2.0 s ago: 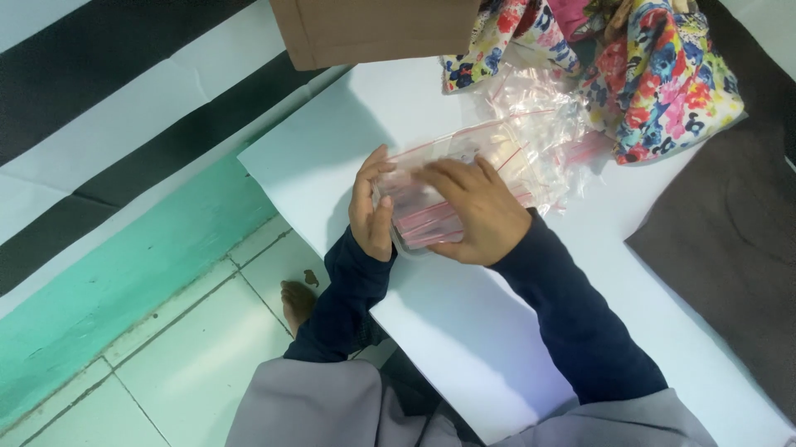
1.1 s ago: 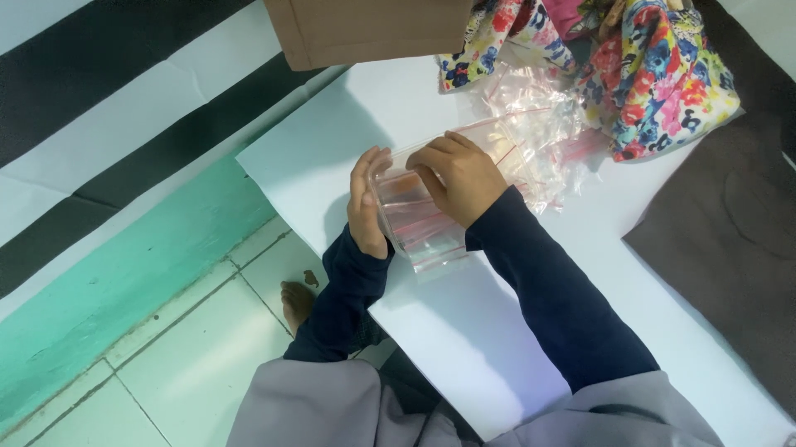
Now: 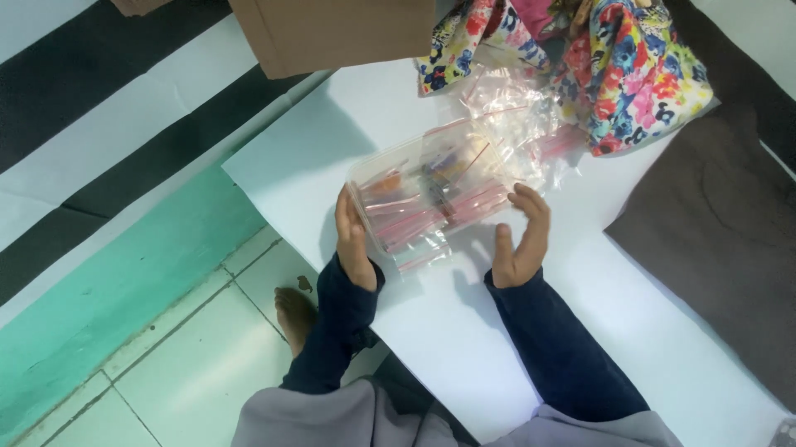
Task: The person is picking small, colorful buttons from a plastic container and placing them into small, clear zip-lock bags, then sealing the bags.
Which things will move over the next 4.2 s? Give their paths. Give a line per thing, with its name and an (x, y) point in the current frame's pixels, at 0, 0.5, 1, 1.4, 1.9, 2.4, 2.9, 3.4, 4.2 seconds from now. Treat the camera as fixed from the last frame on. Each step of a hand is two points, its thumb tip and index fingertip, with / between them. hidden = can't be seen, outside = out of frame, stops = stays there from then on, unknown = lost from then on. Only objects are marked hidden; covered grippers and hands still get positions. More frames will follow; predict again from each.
clear plastic container of bagged buttons: (429, 186) (442, 206) (464, 221) stops
large stack of zip-lock button bags: (398, 216) (398, 216) (398, 216) (398, 216) (398, 216) (398, 216) (398, 216) (398, 216) (430, 240)
small stack of zip-lock button bags: (473, 199) (473, 199) (517, 242) (527, 211) (529, 214) (521, 227) (528, 242) (517, 240) hidden
left hand: (354, 223)/(345, 189) (370, 248)/(364, 208) (493, 261)/(485, 233) (479, 214)/(477, 204) (495, 222)/(486, 216) (497, 238)/(503, 195) (493, 205)/(502, 178) (403, 232)/(402, 219) (404, 205)/(408, 193)
right hand: (505, 227)/(509, 198) (518, 241)/(527, 218) (519, 239)/(521, 231) (537, 216)/(547, 190) (540, 256)/(540, 240) (531, 235)/(529, 226) (524, 266)/(525, 221) (502, 277)/(499, 234) (441, 211)/(437, 189)

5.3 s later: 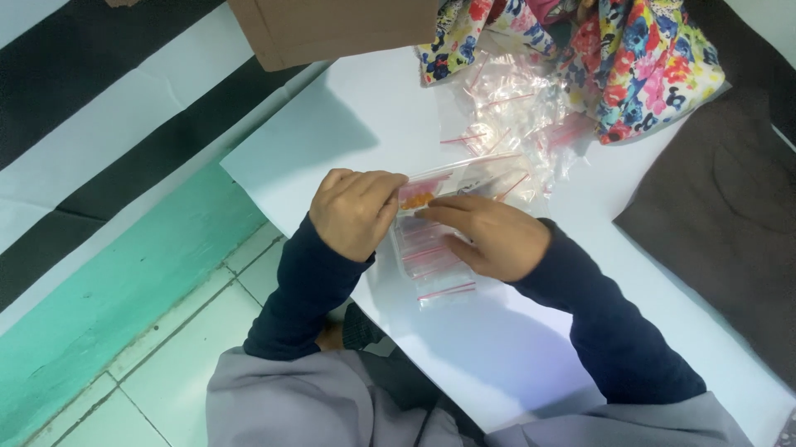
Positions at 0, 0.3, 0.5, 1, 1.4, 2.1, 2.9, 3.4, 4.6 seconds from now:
left hand: (398, 194)/(404, 183) (399, 200)/(402, 193) (395, 198)/(402, 186) (390, 195)/(398, 184) (398, 201)/(399, 185) (400, 194)/(396, 183) (406, 211)/(407, 193) (395, 204)/(401, 189) (405, 214)/(410, 201)
right hand: (443, 241)/(420, 216) (439, 222)/(430, 213) (436, 208)/(426, 201) (430, 205)/(418, 191) (432, 204)/(420, 188) (452, 254)/(437, 235) (442, 209)/(438, 187) (443, 241)/(433, 236) (444, 252)/(435, 234)

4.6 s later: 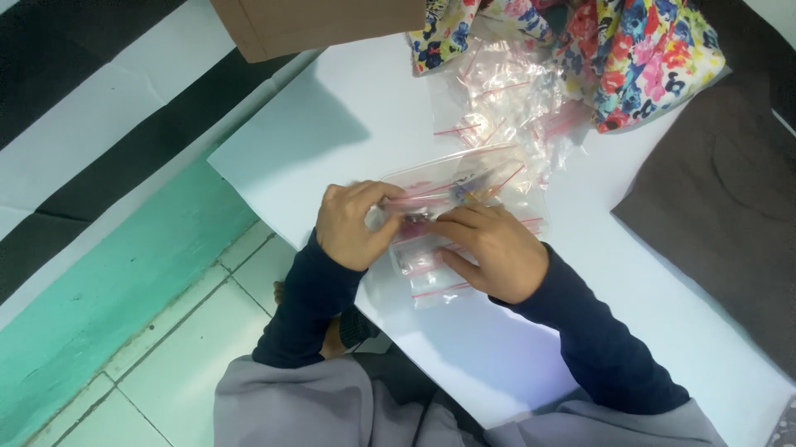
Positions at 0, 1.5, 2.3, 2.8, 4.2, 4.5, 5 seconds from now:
left hand: (398, 214)/(403, 200) (390, 202)/(393, 194) (404, 248)/(401, 190) (403, 241)/(407, 189) (404, 234)/(406, 204) (406, 233)/(408, 202) (398, 259)/(400, 205)
right hand: (439, 253)/(429, 234) (446, 207)/(436, 203) (437, 217)/(430, 197) (464, 231)/(450, 188) (447, 227)/(442, 222) (449, 229)/(442, 223) (447, 222)/(439, 216)

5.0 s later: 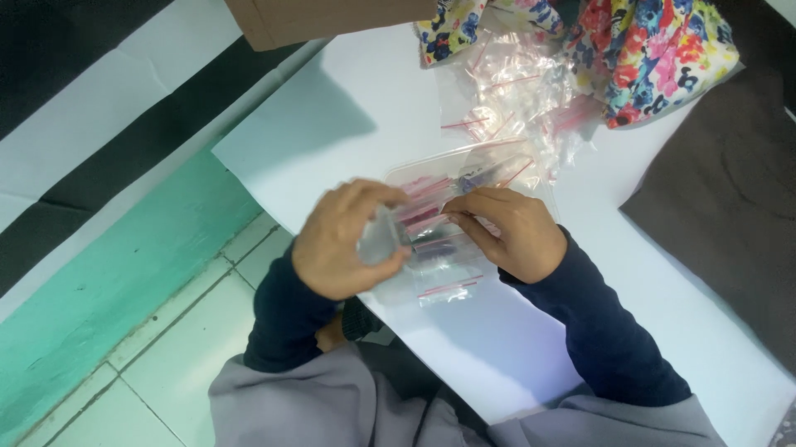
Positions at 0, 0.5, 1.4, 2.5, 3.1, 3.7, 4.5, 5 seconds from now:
large stack of zip-lock button bags: (427, 214) (429, 214) (427, 214) (430, 208) (429, 213) (428, 214) (429, 218) (369, 188)
left hand: (404, 252)/(407, 198) (410, 237)/(426, 216) (406, 239)/(417, 219) (426, 249)/(421, 226) (417, 238)/(413, 227) (426, 253)/(409, 230) (423, 236)/(422, 216) (416, 240)/(410, 199)
right hand: (454, 215)/(447, 210) (477, 241)/(467, 201) (477, 238)/(472, 213) (445, 249)/(438, 229) (444, 253)/(445, 260) (454, 274)/(458, 225) (445, 264)/(449, 221) (472, 259)/(474, 213)

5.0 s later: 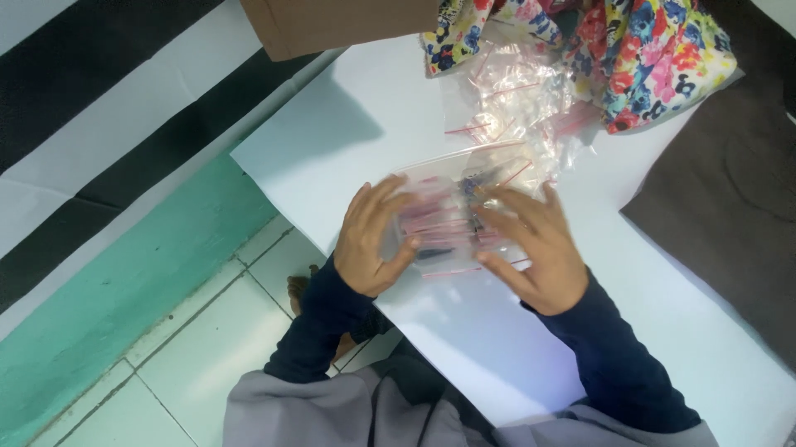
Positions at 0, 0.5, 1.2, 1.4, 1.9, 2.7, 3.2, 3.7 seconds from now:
clear plastic container of bagged buttons: (470, 206) (470, 209) (411, 170) (402, 159) (396, 156) stops
left hand: (419, 237)/(414, 199) (407, 267)/(387, 204) (377, 240)/(348, 202) (370, 231)/(340, 193) (380, 242)/(341, 206) (533, 299)/(534, 251) (640, 361)/(655, 315) outside/(783, 421)
right hand: (472, 256)/(474, 212) (583, 231)/(536, 192) (529, 155)/(467, 130) (519, 140)/(457, 117) (523, 152)/(469, 120) (533, 288)/(536, 263) (647, 363)/(663, 340) (730, 443)/(755, 434)

